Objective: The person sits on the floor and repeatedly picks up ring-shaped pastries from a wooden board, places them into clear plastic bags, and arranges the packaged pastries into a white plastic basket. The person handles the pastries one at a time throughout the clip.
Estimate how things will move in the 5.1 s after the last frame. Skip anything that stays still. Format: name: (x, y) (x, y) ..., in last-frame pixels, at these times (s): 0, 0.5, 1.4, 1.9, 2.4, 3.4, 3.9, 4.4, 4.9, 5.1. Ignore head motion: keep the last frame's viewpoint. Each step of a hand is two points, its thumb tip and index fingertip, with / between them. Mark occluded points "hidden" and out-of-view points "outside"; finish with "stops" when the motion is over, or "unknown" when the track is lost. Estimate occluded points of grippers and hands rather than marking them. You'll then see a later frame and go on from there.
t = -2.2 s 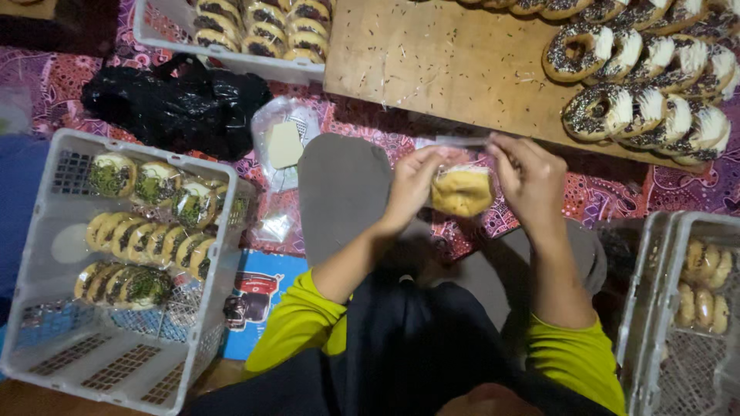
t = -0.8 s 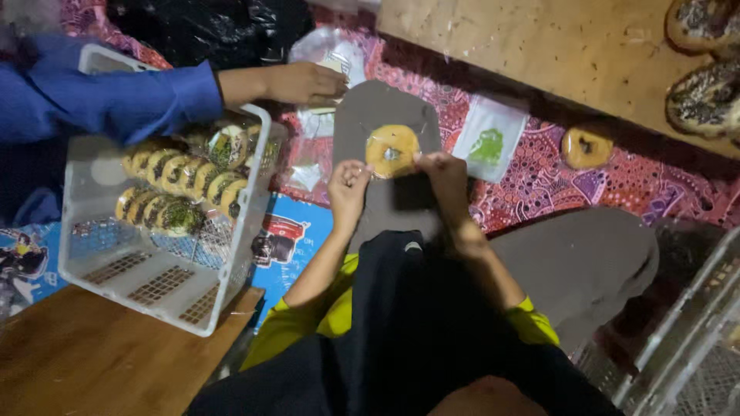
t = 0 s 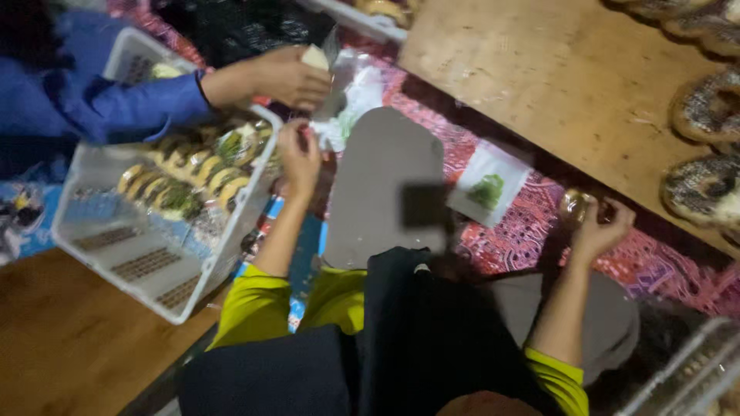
bagged ring pastry: (577, 208) (584, 199) (577, 200) (592, 210) stops
metal hand grater: hidden hidden hidden hidden (203, 4) outside (19, 30) (263, 28) (363, 89) (361, 93)
pale block of cheese: hidden hidden hidden hidden hidden outside (7, 32) (292, 86) (350, 128) (346, 126)
left hand: (313, 130)/(302, 117) (199, 22)/(180, 11) (231, 4)/outside unknown
right hand: (590, 201)/(606, 201) (585, 191)/(589, 190) (580, 183)/(580, 184) (593, 194)/(594, 192) (593, 197)/(594, 198) (602, 215)/(604, 217) (598, 216)/(601, 219) (601, 216)/(604, 219) (607, 239)/(608, 238) (579, 280)/(603, 271)

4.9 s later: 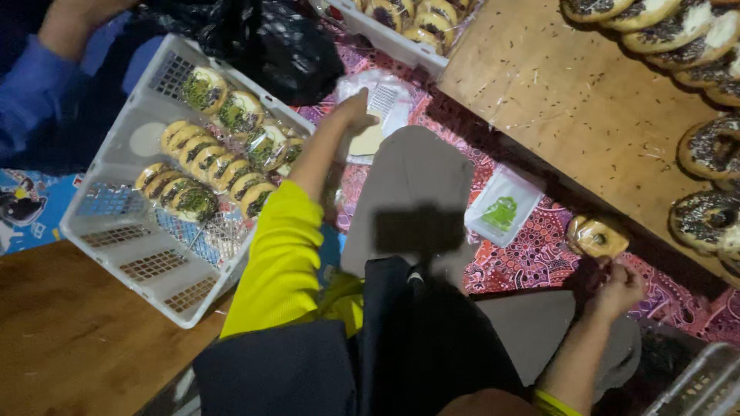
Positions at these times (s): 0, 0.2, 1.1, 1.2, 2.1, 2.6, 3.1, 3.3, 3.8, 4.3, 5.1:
stack of plastic bags with green logo: (504, 207) (504, 207) (505, 207) (502, 206) (483, 169) (517, 195) (529, 204) (529, 204) (516, 204) (504, 206) (521, 204)
clear plastic bag with green logo: hidden hidden hidden hidden hidden hidden hidden hidden hidden (505, 217) (430, 91)
left hand: (379, 121)/(364, 85) (407, 171)/(383, 129) (476, 211)/(503, 168) (476, 211)/(504, 169) (355, 304)/(351, 267) (415, 261)/(390, 220) (483, 177)/(484, 173) (493, 187)/(504, 176) (497, 199)/(492, 167) (484, 216)/(505, 174) (409, 68)/(433, 65)
right hand: (618, 256)/(619, 255) (592, 295)/(615, 287) (531, 206)/(541, 207) (519, 203)/(526, 212) (485, 198)/(491, 199) (514, 196)/(515, 190) (504, 248)/(507, 246) (465, 297)/(456, 291) (503, 242)/(542, 217) (512, 194)/(522, 172) (570, 30)/outside

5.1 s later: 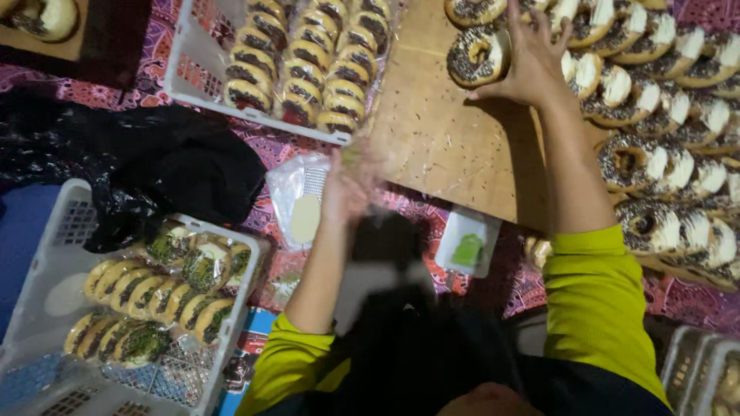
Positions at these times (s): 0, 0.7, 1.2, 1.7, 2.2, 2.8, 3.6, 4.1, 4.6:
bagged ring pastry: (540, 251) (540, 251) (540, 251) (540, 251) (540, 251) (540, 251) outside outside outside
ring pastry with sprinkles and cream: (479, 57) (489, 234) (508, 287) (509, 389) (464, 364) (453, 286) outside outside outside
clear plastic bag with green logo: (361, 168) (455, 208) (514, 288) (520, 389) (469, 376) (456, 288) outside hidden hidden
left hand: (335, 152)/(358, 143) (459, 207)/(464, 201) (505, 279)/(511, 272) (511, 402)/(523, 380) (467, 334)/(476, 330) (434, 300)/(431, 289) (517, 380)/(527, 357) (471, 311)/(471, 289) (457, 250)/(456, 237)
right hand: (472, 101)/outside (474, 273)/(581, 232) (546, 317)/(546, 311) (592, 357)/(608, 352) (479, 339)/(467, 325) (473, 301)/(469, 297) outside outside outside

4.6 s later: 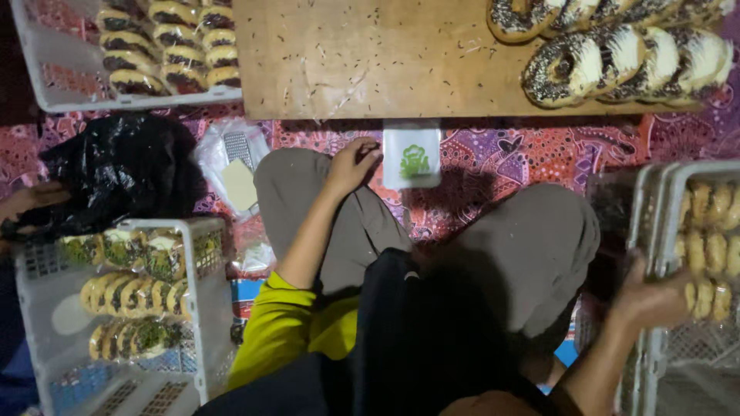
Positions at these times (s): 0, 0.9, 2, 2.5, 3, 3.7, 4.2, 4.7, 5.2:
ring pastry with sprinkles and cream: hidden hidden outside (331, 49) (353, 162) (409, 271) (407, 261) (288, 201) (321, 211)
clear plastic bag with green logo: hidden (404, 166) (244, 118) (275, 98) (333, 146) (412, 267) (408, 252) (291, 198) (323, 209)
left hand: (374, 155)/(372, 143) (393, 175)/(383, 129) (218, 116)/(236, 94) (246, 93)/(268, 70) (329, 150)/(340, 142) (391, 252)/(404, 255) (357, 264)/(390, 216) (267, 222)/(265, 214) (314, 234)/(310, 222)
right hand: (634, 256)/(685, 267) (393, 148)/(390, 127) outside (342, 76)/outside (351, 200)/(409, 118) (412, 255)/(405, 243) (404, 272)/(388, 242) (323, 184)/(322, 186) (354, 202)/(354, 200)

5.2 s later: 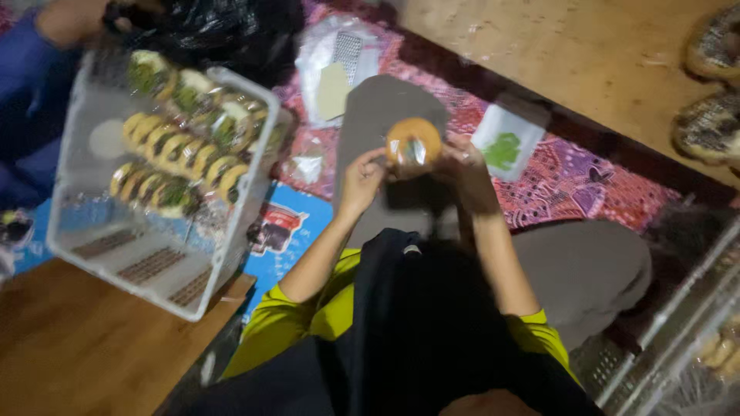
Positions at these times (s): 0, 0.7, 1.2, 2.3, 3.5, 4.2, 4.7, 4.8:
ring pastry with sprinkles and cream: (413, 146) (576, 167) (576, 167) (576, 167) (576, 167) (576, 167) hidden hidden
ring pastry with sprinkles and cream: hidden hidden outside (519, 129) (441, 175) (584, 168) stops
clear plastic bag with green logo: (413, 146) (575, 167) (575, 167) (575, 167) (575, 167) hidden hidden hidden
clear plastic bag with green logo: hidden (488, 169) (402, 96) (517, 114) (443, 178) (583, 168) stops
left hand: (392, 166)/(390, 152) (485, 159)/(497, 112) (391, 62)/(415, 56) (515, 113)/(503, 102) (417, 157)/(424, 151) (492, 166)/(497, 125) (484, 162)/(496, 111) (494, 142)/(485, 104)
right hand: (453, 150)/(451, 149) (493, 146)/(495, 132) (544, 19)/outside (559, 169)/(606, 144) (476, 161)/(461, 160) (597, 163)/(622, 163) (492, 142)/(493, 137) (490, 143)/(489, 136)

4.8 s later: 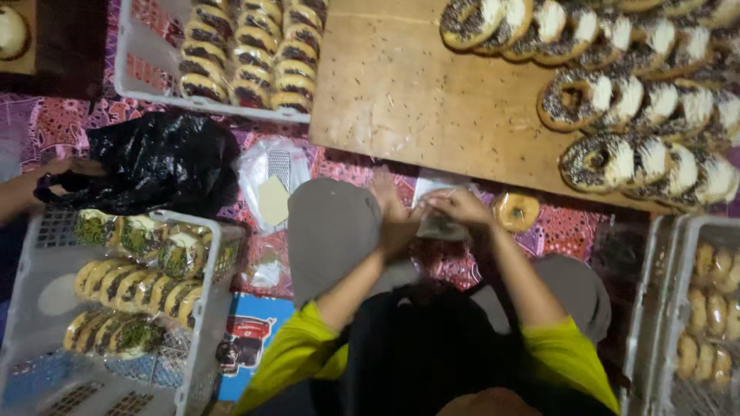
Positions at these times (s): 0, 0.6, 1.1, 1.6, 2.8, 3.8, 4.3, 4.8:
ring pastry with sprinkles and cream: (517, 210) (517, 210) (517, 210) (517, 210) (517, 210) (622, 369) outside hidden
ring pastry with sprinkles and cream: (471, 20) (468, 23) (441, 178) (446, 180) (418, 306) (506, 216) outside hidden
clear plastic bag with green logo: (517, 210) (517, 210) (517, 210) (517, 210) (517, 210) (622, 369) outside hidden
clear plastic bag with green logo: (437, 217) (342, 128) (398, 155) (448, 199) (424, 324) (521, 223) outside hidden
left hand: (426, 208)/(408, 177) (317, 120)/(342, 108) (409, 159)/(402, 149) (457, 198)/(462, 187) (404, 286)/(415, 281) (496, 220)/(497, 210) (502, 339)/(517, 318) (421, 221)/(418, 198)
right hand: (421, 212)/(419, 205) (441, 62)/outside (427, 217)/(524, 164) (466, 242)/(555, 214) (433, 300)/(422, 288) (534, 238)/(532, 219) outside (581, 305)/(616, 282)

